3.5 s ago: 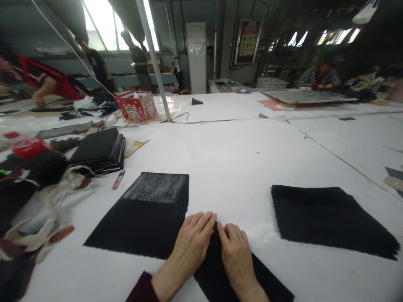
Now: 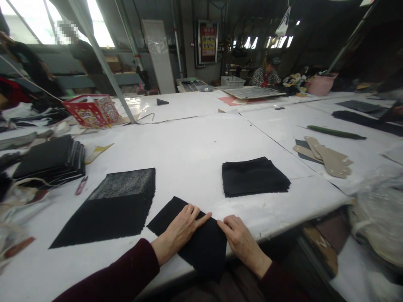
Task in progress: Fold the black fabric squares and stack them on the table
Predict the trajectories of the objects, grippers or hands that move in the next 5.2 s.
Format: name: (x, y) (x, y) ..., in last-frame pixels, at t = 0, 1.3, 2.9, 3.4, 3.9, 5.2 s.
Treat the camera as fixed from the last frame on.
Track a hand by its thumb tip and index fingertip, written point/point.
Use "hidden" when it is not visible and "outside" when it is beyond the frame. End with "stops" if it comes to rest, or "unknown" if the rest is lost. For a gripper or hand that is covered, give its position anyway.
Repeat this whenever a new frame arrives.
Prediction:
black fabric square: (198, 237) (197, 238) (252, 188) (246, 177) stops
black fabric square: (104, 219) (104, 219) (104, 219) (104, 219) (102, 220) outside
left hand: (195, 221)/(212, 213) (199, 223)/(215, 216) (234, 169)/(234, 171) (203, 175)/(200, 170) (122, 209)/(126, 211) (65, 221)/(74, 216)
right hand: (225, 229)/(216, 223) (232, 227)/(220, 213) (269, 168)/(262, 168) unknown

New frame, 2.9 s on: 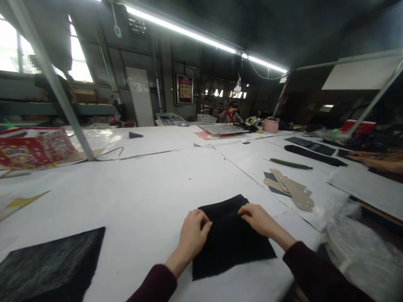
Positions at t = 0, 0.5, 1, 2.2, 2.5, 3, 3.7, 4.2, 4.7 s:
black fabric square: (230, 243) (230, 225) stops
black fabric square: (35, 294) (35, 294) outside hidden outside outside outside outside outside
left hand: (207, 223)/(207, 226) (168, 237)/(165, 230) outside unknown

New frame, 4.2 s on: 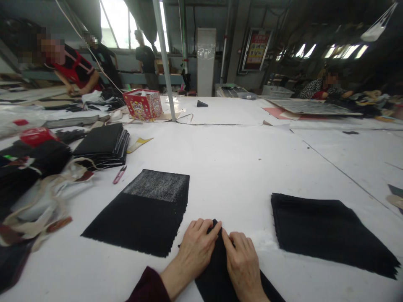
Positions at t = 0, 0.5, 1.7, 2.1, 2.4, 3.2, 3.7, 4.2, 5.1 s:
black fabric square: (222, 277) (222, 275) outside outside outside outside outside outside outside
left hand: (213, 236)/(223, 224) (214, 236)/(222, 224) (216, 250)/(230, 235) (222, 254)/(238, 242) (227, 259)/(245, 249) (240, 277)/(262, 271) (248, 290)/(273, 286) outside (234, 261)/(236, 257)
right hand: (230, 243)/(221, 231) (230, 244)/(221, 231) (246, 260)/(237, 248) (255, 271)/(246, 260) (263, 280)/(253, 268) outside/(271, 293) outside outside outside

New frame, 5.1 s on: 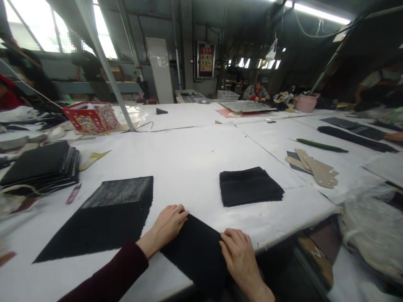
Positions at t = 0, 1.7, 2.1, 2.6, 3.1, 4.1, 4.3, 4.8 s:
black fabric square: (195, 250) (249, 187) stops
black fabric square: (93, 229) (92, 231) (89, 231) outside (59, 260) (189, 252) (184, 252) (178, 246)
left hand: (183, 219)/(187, 217) (122, 213)/(125, 216) (115, 214)/(120, 214) outside unknown
right hand: (223, 242)/(217, 236) (196, 196)/(195, 193) (136, 215)/(123, 216) (137, 215)/(124, 216) (146, 212)/(143, 215) (187, 221)/(186, 217) (185, 213)/(183, 211) (184, 214)/(179, 209)

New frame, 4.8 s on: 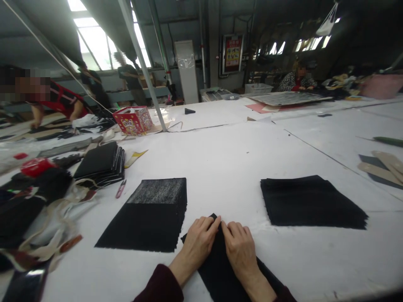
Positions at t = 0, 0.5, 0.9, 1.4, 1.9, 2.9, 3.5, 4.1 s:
black fabric square: (222, 268) (220, 259) (219, 258) (218, 260) (219, 270) (229, 287) (230, 290) (232, 292)
left hand: (215, 231)/(222, 218) (212, 228)/(220, 217) (212, 227)/(219, 216) (212, 227)/(217, 215) (209, 228)/(218, 218) (215, 235)/(225, 224) (220, 244)/(233, 233) (225, 251)/(240, 243)
right hand: (227, 231)/(221, 223) (226, 230)/(220, 222) (225, 231)/(218, 222) (224, 231)/(218, 223) (222, 229)/(216, 222) (243, 252)/(234, 240) (255, 268)/(244, 255) (269, 284)/(255, 268)

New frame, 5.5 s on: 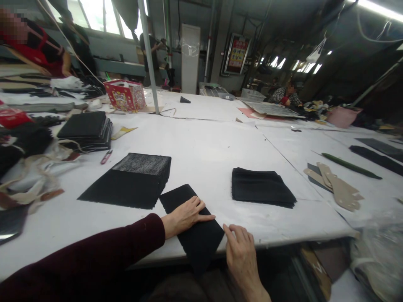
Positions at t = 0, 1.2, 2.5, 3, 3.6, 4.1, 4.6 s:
black fabric square: (194, 226) (226, 216) (249, 185) stops
black fabric square: (122, 188) (122, 188) (127, 193) (129, 194) (131, 194) (134, 192) (136, 193)
left hand: (200, 216)/(217, 216) (220, 199)/(224, 196) (149, 180)/(149, 183) (141, 179)/(146, 179) (139, 175)/(140, 178) (133, 175)/(137, 178) (132, 176)/(135, 178)
right hand: (230, 238)/(222, 227) (249, 219)/(243, 210) (221, 183)/(223, 177) (157, 182)/(149, 180) (157, 183)/(148, 182) (157, 183)/(149, 182) (145, 179)/(141, 182)

